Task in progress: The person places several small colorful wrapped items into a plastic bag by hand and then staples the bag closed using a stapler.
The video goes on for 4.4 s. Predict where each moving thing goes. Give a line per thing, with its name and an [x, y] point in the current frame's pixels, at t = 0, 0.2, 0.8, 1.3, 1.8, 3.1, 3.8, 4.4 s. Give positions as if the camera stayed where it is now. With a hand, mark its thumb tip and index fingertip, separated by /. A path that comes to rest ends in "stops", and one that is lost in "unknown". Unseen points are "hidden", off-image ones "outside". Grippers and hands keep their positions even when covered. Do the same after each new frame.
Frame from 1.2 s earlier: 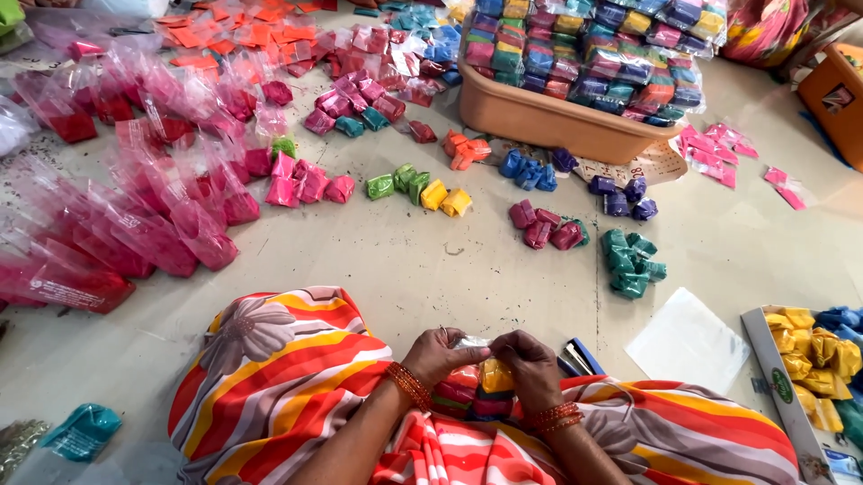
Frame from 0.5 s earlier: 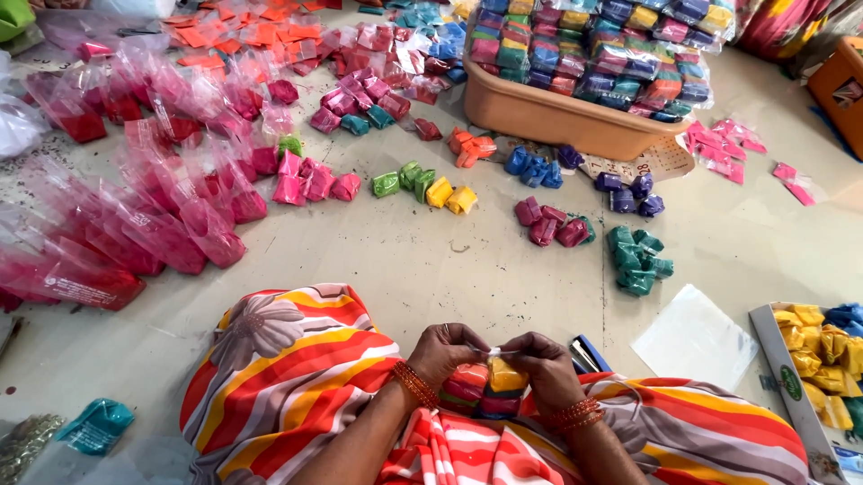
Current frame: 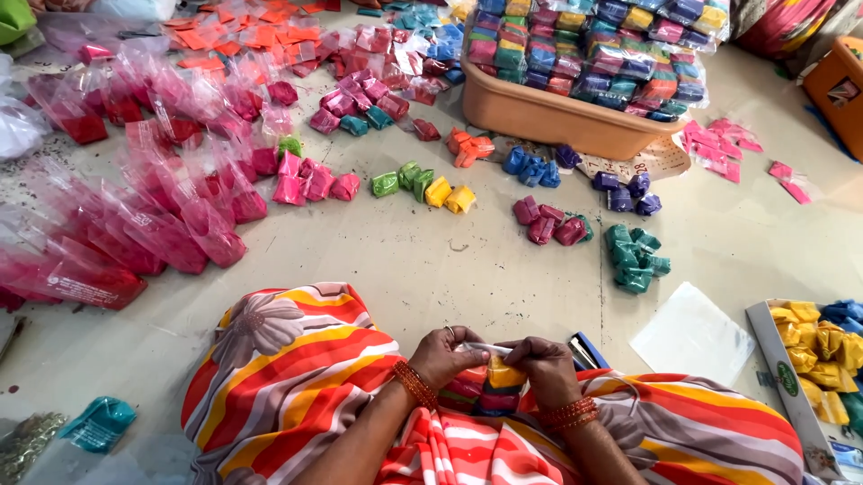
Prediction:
blue stapler: [587, 354] [587, 354] [587, 354] [566, 357] [551, 336] [516, 358] [511, 355] [488, 353]
left hand: [485, 358]/[481, 352] [482, 357]/[481, 351] [489, 356]/[484, 352] [486, 356]/[482, 352] [487, 358]/[485, 354] [496, 364]/[493, 356] [471, 365]/[468, 358] [481, 395]/[462, 345]
right hand: [513, 364]/[509, 363] [515, 356]/[506, 353] [501, 353]/[498, 352] [552, 373]/[581, 336] [531, 329]/[528, 312] [503, 372]/[500, 347] [499, 379]/[492, 342] [487, 363]/[483, 342]

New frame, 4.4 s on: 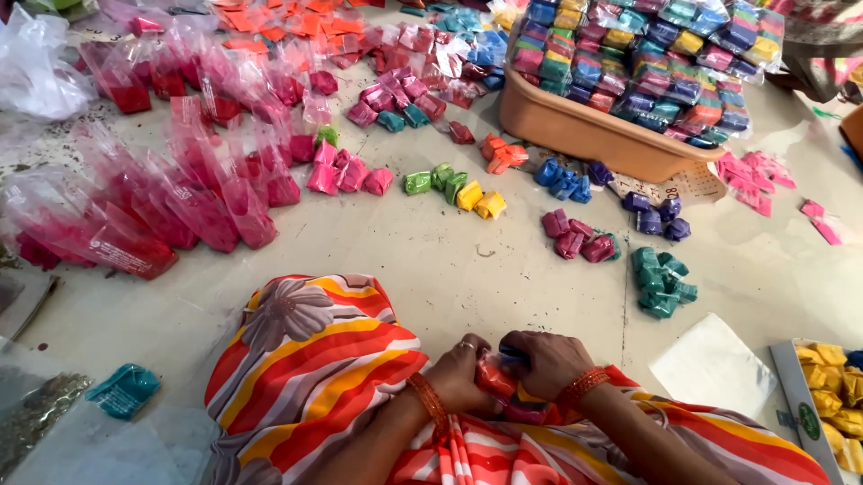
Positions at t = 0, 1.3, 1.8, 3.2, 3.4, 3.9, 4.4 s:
clear plastic bag of colorful packets: [510, 387] [488, 336] [488, 337] [490, 320] [490, 322] [502, 318] [499, 318]
blue stapler: [515, 358] [590, 344] stops
left hand: [500, 400]/[483, 348] [452, 296]/[431, 293] [470, 318]/[455, 309] [476, 305]/[454, 303] [461, 297]/[453, 316] [476, 290]/[450, 260] [498, 317]/[481, 280]
right hand: [509, 369]/[505, 348] [551, 317]/[539, 314] [532, 333]/[514, 334] [484, 347]/[502, 310] [482, 344]/[494, 308] [552, 293]/[559, 275] [506, 305]/[511, 291]

